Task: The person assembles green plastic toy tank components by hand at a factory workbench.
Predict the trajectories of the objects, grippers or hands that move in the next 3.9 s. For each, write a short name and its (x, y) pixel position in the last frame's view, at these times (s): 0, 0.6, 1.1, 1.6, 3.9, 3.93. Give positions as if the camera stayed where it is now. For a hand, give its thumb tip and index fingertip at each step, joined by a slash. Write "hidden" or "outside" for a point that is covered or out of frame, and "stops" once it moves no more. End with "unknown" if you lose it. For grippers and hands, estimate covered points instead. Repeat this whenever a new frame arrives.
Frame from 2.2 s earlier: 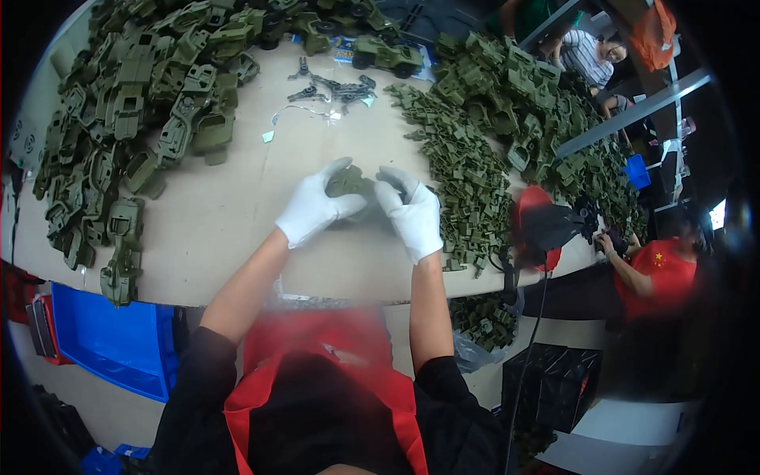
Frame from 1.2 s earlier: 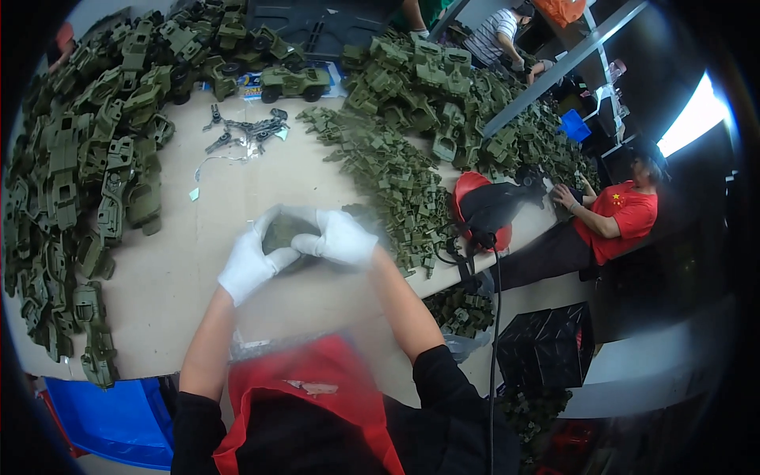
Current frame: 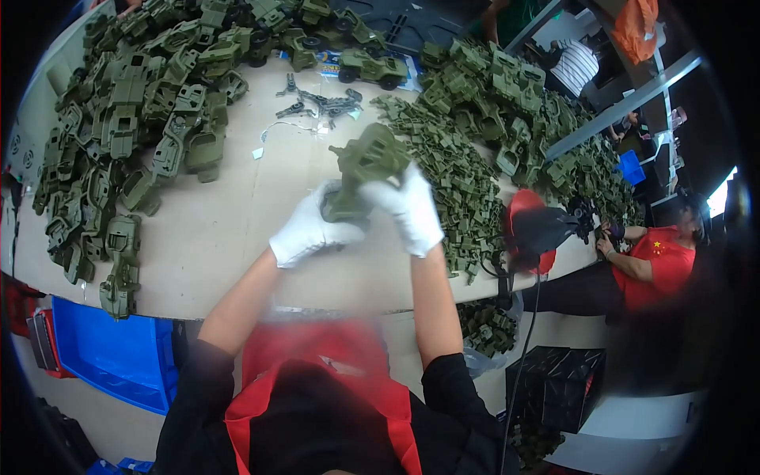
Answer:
green toy vehicle body: (362, 172) (379, 205) (488, 116) (345, 205) hidden hidden
green toy vehicle body shell: (121, 264) (121, 264) (121, 264) (121, 264) (332, 162) (334, 162)
left hand: (360, 236)/(350, 187) (361, 255)/(356, 212) (326, 221)/(311, 165) (309, 207)/(294, 162) (148, 227)/(110, 238) (155, 226)/(114, 235)
right hand: (360, 186)/(382, 142) (387, 218)/(394, 170) (524, 151)/(520, 141) (371, 242)/(380, 189) (368, 168)/(356, 148) (369, 171)/(362, 149)

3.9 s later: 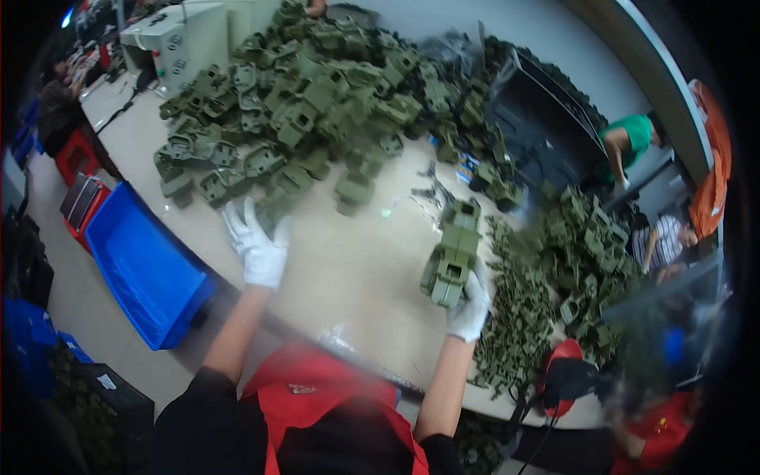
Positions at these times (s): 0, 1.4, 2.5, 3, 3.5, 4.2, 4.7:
green toy vehicle body shell: (452, 254) (415, 255) (406, 278) (414, 273) stops
small green plastic part: hidden hidden (460, 280) (438, 262) (440, 263) hidden hidden
small green plastic part: hidden hidden hidden hidden hidden (482, 308) (427, 327)
left hand: (279, 215)/(240, 195) (401, 250)/(425, 234) (417, 274)/(419, 246) (424, 281)/(424, 251) (423, 285)/(427, 257) (427, 273)/(424, 237) (423, 274)/(415, 226)
right hand: (468, 272)/(468, 253) (454, 253)/(470, 240) (461, 291)/(470, 274) (441, 274)/(448, 270) (442, 266)/(446, 268) (484, 310)/(487, 312) (412, 324)/(420, 318)

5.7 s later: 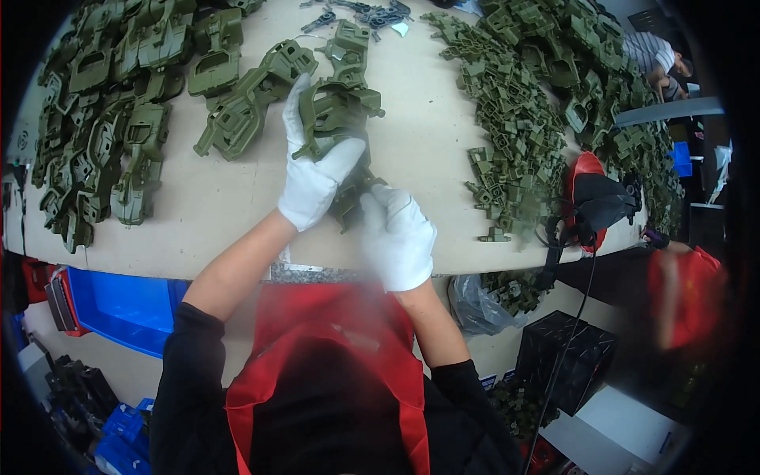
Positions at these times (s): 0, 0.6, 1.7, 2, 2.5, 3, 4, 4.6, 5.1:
green toy vehicle body shell: (341, 137) (337, 131) (346, 126) (350, 126) (335, 143) (300, 110) (305, 124) (433, 197) (435, 218)
green toy body half shell: (348, 52) (348, 52) (348, 52) (348, 52) (348, 52) (387, 66) (321, 140) hidden hidden
left hand: (356, 146)/(308, 79) (354, 130)/(311, 79) (378, 155)/(353, 107) (375, 150)/(349, 107) (356, 128)/(336, 82) (294, 83)/(291, 64) (311, 106)/(317, 75) (391, 216)/(375, 128) (424, 249)/(422, 196)
right hand: (370, 198)/(379, 194) (367, 180)/(375, 173) (377, 101)/(388, 107) (379, 101)/(388, 105) (419, 64)/(414, 77) (394, 57)/(397, 47) (327, 185)/(361, 141) (462, 233)/(482, 170) (442, 256)/(462, 176)

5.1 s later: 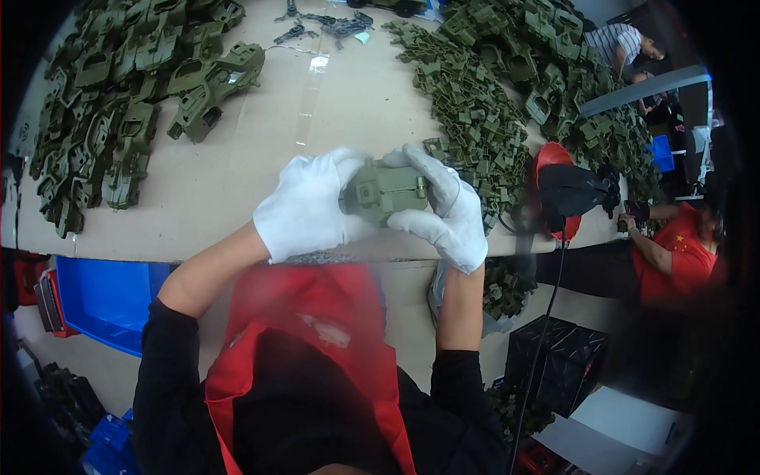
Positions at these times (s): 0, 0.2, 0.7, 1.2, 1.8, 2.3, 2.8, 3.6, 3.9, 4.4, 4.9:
green toy vehicle body shell: (382, 194) (383, 193) (370, 199) (382, 197) (378, 215) (355, 224) (333, 244) (351, 284) (350, 292) (341, 288) (346, 296)
left hand: (373, 223)/(370, 175) (369, 232)/(369, 173) (375, 233)/(360, 205) (384, 234)/(374, 160) (367, 250)/(379, 176) (361, 258)/(353, 187) (361, 234)/(364, 218) (337, 313)/(338, 248) (344, 324)/(344, 256) (336, 317)/(329, 249) (341, 321)/(347, 280)
right hand: (392, 231)/(404, 153) (392, 225)/(403, 154) (379, 207)/(388, 160) (366, 210)/(413, 146) (393, 237)/(431, 154) (387, 204)/(390, 166) (365, 204)/(369, 174) (361, 301)/(373, 239) (359, 311)/(361, 264) (356, 288)/(361, 250) (342, 321)/(345, 277)

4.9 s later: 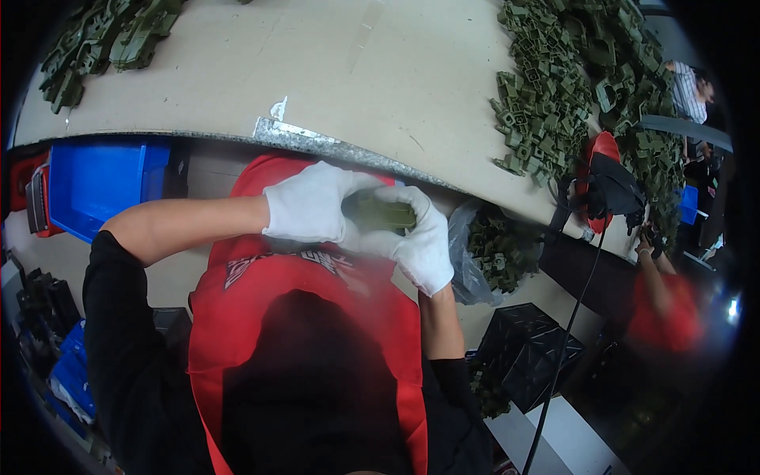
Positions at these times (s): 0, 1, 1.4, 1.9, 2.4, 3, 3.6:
green toy vehicle body shell: (374, 214) (408, 27) (403, 39) (387, 33) (377, 30) (426, 33) (425, 44)
left hand: (364, 241)/(379, 195) (414, 49)/(408, 11) (408, 57)/(412, 16) (371, 51)/outside (368, 50)/outside (391, 106)/(413, 52) (373, 82)/(389, 16)
right hand: (361, 243)/(377, 191) (414, 26)/(431, 15) (418, 51)/(421, 26) (391, 97)/(433, 20) (370, 67)/(414, 26) (460, 29)/(491, 6) (446, 54)/(464, 34)

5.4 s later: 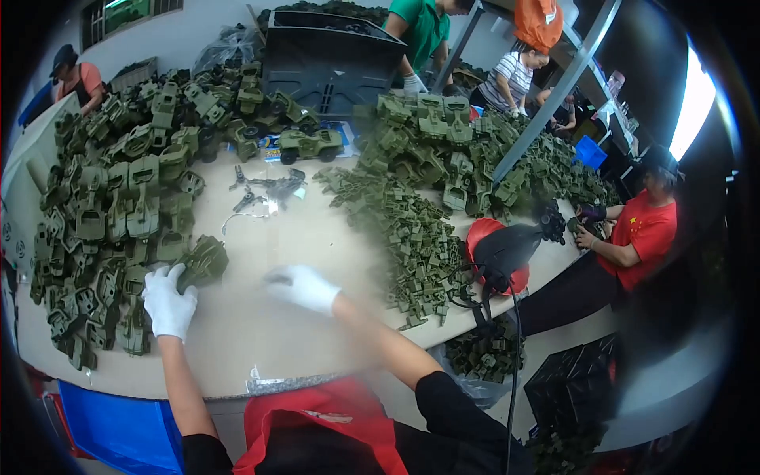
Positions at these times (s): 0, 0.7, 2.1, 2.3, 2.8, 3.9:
green toy vehicle body shell: (197, 265) (298, 268) (258, 290) (262, 293) (277, 300) (276, 304)
small green plastic part: hidden hidden hidden (320, 239) (298, 267) hidden
left hand: (192, 294)/(179, 266) (293, 297)/(296, 277) (240, 271)/(260, 263) (267, 287)/(265, 270) (291, 300)/(271, 263) (281, 296)/(271, 265)
right hand: (268, 294)/(264, 281) (319, 291)/(313, 282) (337, 233)/(343, 226) (325, 246)/(323, 241) (297, 271)/(302, 264) (329, 214)/(340, 201)

